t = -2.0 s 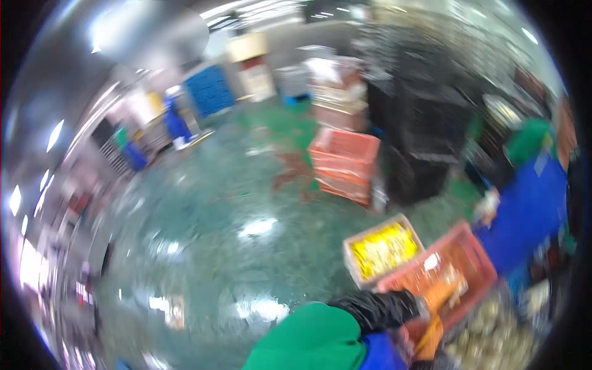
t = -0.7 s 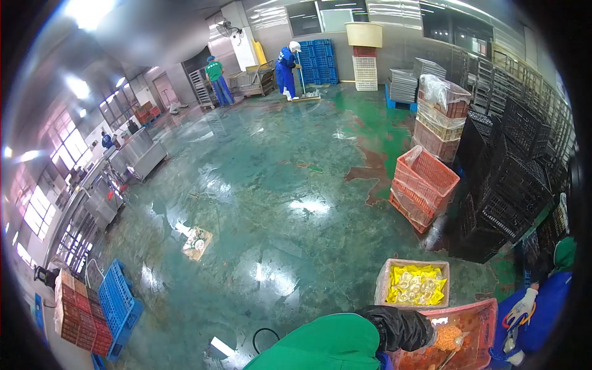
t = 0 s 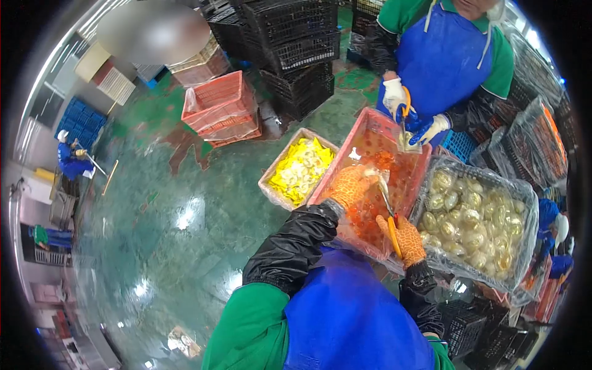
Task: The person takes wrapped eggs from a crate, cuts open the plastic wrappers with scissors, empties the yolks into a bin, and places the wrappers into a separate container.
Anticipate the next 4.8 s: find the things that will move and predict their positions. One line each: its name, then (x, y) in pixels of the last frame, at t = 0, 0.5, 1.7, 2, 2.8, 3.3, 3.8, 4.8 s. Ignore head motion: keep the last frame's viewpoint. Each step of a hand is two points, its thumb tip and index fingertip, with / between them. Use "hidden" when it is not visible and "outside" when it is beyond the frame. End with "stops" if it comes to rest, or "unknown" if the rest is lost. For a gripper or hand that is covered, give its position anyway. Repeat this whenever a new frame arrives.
orange and red handled scissors: (390, 215) (390, 241) (418, 289) (422, 294) (423, 278) (408, 239) (394, 225) (393, 228)
plastic-wrapped egg: hidden hidden hidden (458, 226) (429, 205) (415, 209) (399, 195) (386, 195)
left hand: (371, 178)/(370, 171) (361, 162)/(350, 141) (463, 254)/(474, 242) (456, 234)/(464, 225) (429, 199)/(436, 195) (409, 193)/(419, 192) (396, 185)/(400, 183) (388, 190)/(393, 192)
right hand: (383, 221)/(395, 226) (381, 247)/(385, 260) (412, 290)/(408, 297) (413, 294)/(410, 304) (412, 276)/(417, 282) (398, 237)/(409, 237) (390, 229)/(390, 234) (385, 228)/(382, 239)

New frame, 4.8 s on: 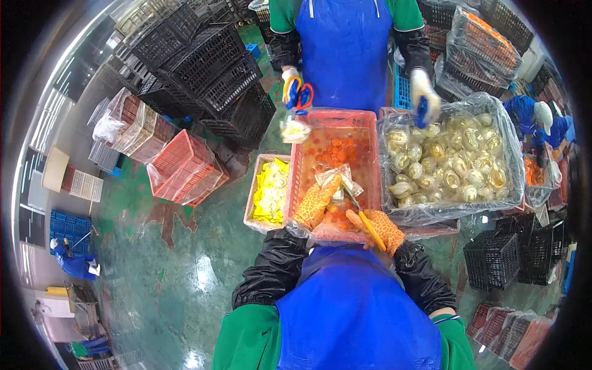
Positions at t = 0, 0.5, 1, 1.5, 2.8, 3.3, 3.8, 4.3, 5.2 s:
orange and red handled scissors: (360, 211) (364, 203) (366, 196) (371, 214) (423, 233) (430, 237) (416, 222) (388, 222) (369, 214)
plastic-wrapped egg: (337, 185) (335, 181) (338, 174) (268, 164) hidden hidden hidden hidden hidden
plastic-wrapped egg: hidden hidden hidden hidden (402, 189) (411, 184) (400, 186) (379, 185) (354, 188)
left hand: (334, 180)/(343, 178) (334, 176)/(341, 175) (338, 177)/(341, 173) (269, 158)/(268, 158) (401, 201)/(394, 178) (409, 193)/(410, 175) (397, 199)/(405, 190) (375, 199)/(382, 192) (275, 216)/(268, 205)
right hand: (349, 215)/(356, 226) (356, 208)/(363, 219) (363, 206)/(361, 214) (370, 221)/(369, 234) (415, 233)/(413, 242) (419, 240)/(421, 248) (403, 232)/(423, 220) (380, 224)/(394, 222) (358, 219)/(356, 226)

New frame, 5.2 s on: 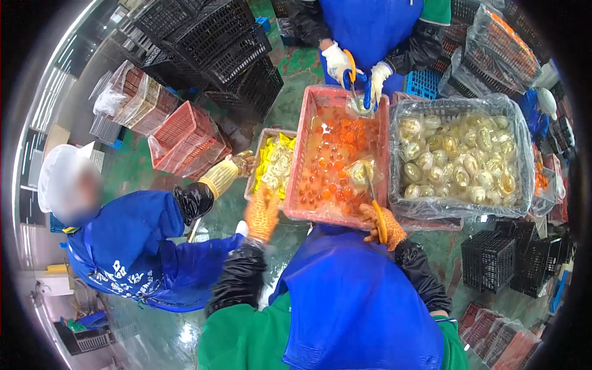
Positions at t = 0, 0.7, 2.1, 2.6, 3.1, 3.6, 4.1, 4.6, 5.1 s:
orange and red handled scissors: (376, 202) (365, 202) (362, 200) (363, 197) (357, 202) (370, 187) (371, 189) (374, 196) (373, 211)
plastic-wrapped egg: (362, 173) (352, 172) (349, 176) (345, 173) (345, 169) (343, 160) (342, 157) (288, 143) (270, 158)
left hand: (277, 196)/(271, 184) (346, 163)/(354, 158) (341, 165)/(352, 165) (334, 162)/(344, 164) (334, 157)/(346, 158) (344, 156)/(346, 155) (342, 167)/(345, 164) (293, 147)/(297, 140) (270, 154)/(267, 154)
right hand: (364, 206)/(361, 213) (352, 207)/(355, 215) (353, 209)/(354, 211) (360, 195)/(351, 225) (368, 189)/(353, 222) (367, 190)/(365, 214) (364, 195)/(374, 209) (369, 203)/(369, 217) (367, 214)/(367, 231)

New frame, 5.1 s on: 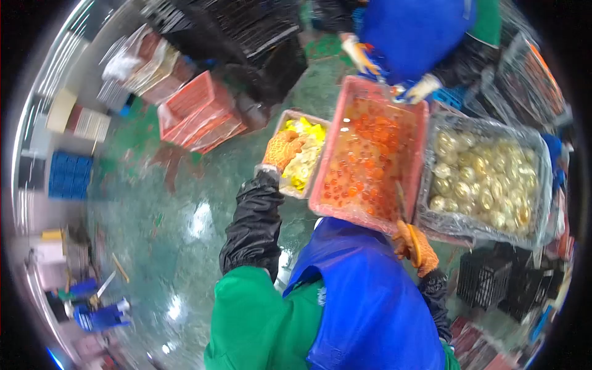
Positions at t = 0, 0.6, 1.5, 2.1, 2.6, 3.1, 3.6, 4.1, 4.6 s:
orange and red handled scissors: (407, 220) (421, 250) (433, 249) (428, 218) (404, 206) (386, 201) stops
plastic-wrapped egg: hidden hidden (426, 172) (422, 177) (399, 170) (367, 164) (364, 168) (376, 180) (371, 177)
left hand: (305, 142)/(300, 140) (446, 185)/(449, 160) (433, 164)/(434, 157) (422, 157)/(430, 158) (394, 158)/(395, 150) (357, 166)/(359, 152) (361, 167)/(352, 157) (377, 180)/(372, 187) (380, 176)/(376, 172)
right hand: (402, 223)/(397, 239) (416, 253)/(412, 257) (423, 249)/(425, 257) (416, 227)/(428, 217) (394, 215)/(406, 208) (378, 214)/(381, 216) (354, 218)/(358, 222) (345, 217)/(349, 222) (354, 210)/(357, 218)

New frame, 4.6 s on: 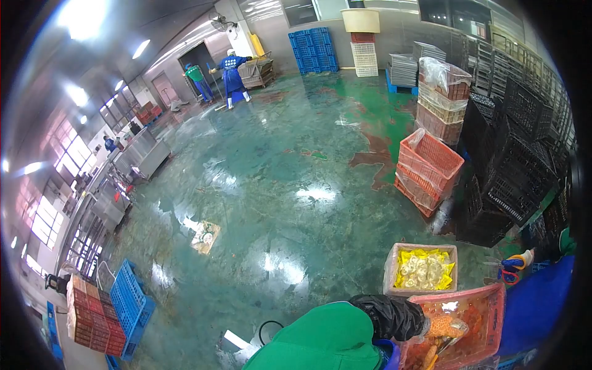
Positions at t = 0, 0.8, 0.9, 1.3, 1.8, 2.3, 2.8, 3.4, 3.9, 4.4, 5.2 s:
orange and red handled scissors: (438, 352) (446, 354) (447, 353) (441, 362) outside outside outside outside outside outside outside
plastic-wrapped egg: (454, 331) (462, 332) (460, 333) (465, 317) (446, 270) hidden hidden hidden hidden hidden hidden
plastic-wrapped egg: hidden hidden hidden hidden hidden hidden hidden hidden outside outside (457, 360)
left hand: (459, 335)/(456, 333) (456, 341)/(461, 337) (454, 342)/(459, 337) (461, 325)/(464, 324) (447, 268)/(448, 266) outside outside outside outside (469, 358)/(470, 365) (467, 348)/(467, 357)
right hand: (426, 331)/(419, 336) (443, 339)/(433, 344) (442, 342)/(432, 347) (438, 363)/(426, 365) (428, 369)/outside outside outside outside outside outside outside

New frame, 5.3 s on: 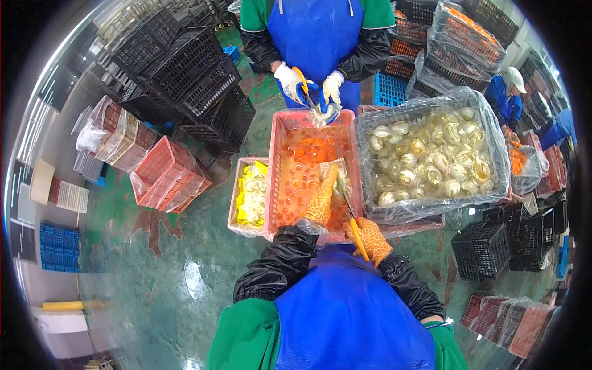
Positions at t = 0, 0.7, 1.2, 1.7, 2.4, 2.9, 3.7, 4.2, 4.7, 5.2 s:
orange and red handled scissors: (352, 216) (342, 217) (336, 217) (347, 214) (346, 203) (352, 213) (357, 238) (383, 253) (385, 251) (385, 247)
plastic-wrapped egg: (336, 178) (306, 184) (315, 186) (314, 196) (306, 181) (284, 174) hidden hidden hidden hidden
plastic-wrapped egg: hidden hidden hidden hidden hidden hidden hidden hidden (388, 156) (370, 164)
left hand: (328, 170)/(334, 166) (302, 177)/(309, 175) (306, 181)/(314, 180) (308, 183)/(315, 182) (305, 189)/(304, 181) (285, 170)/(282, 170) (312, 166)/(311, 161) (399, 201)/(389, 192) (396, 167)/(397, 149) (372, 157)/(373, 148)
right hand: (344, 225)/(348, 231) (336, 228)/(341, 238) (336, 221)/(345, 241) (340, 222)/(348, 236) (340, 215)/(359, 210) (344, 221)/(364, 217) (353, 243)/(365, 249) (377, 254)/(388, 256) (381, 254)/(388, 258) (376, 253)/(387, 252)

